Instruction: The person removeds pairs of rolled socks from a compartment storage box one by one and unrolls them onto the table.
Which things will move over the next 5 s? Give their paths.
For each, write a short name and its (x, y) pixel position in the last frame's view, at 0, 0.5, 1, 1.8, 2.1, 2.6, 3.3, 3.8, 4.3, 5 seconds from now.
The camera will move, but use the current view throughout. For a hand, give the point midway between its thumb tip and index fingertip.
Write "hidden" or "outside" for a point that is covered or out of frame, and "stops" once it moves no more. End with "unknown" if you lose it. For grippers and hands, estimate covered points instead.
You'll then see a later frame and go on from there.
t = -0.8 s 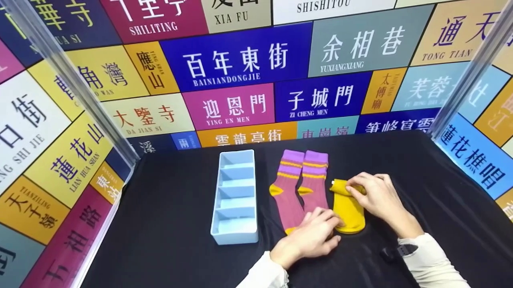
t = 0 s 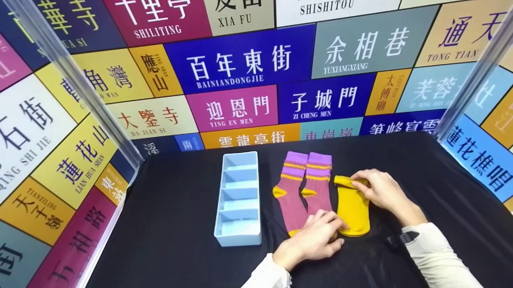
yellow sock with black and white striped cuff: (354, 206) (353, 204) (354, 203) (354, 202) (355, 201) (355, 200) (355, 199) (356, 198) (365, 193) (364, 194)
right hand: (357, 179) (360, 173) (358, 172) (357, 165) (355, 161) (358, 157) (361, 158) (367, 167) (380, 163) (382, 200)

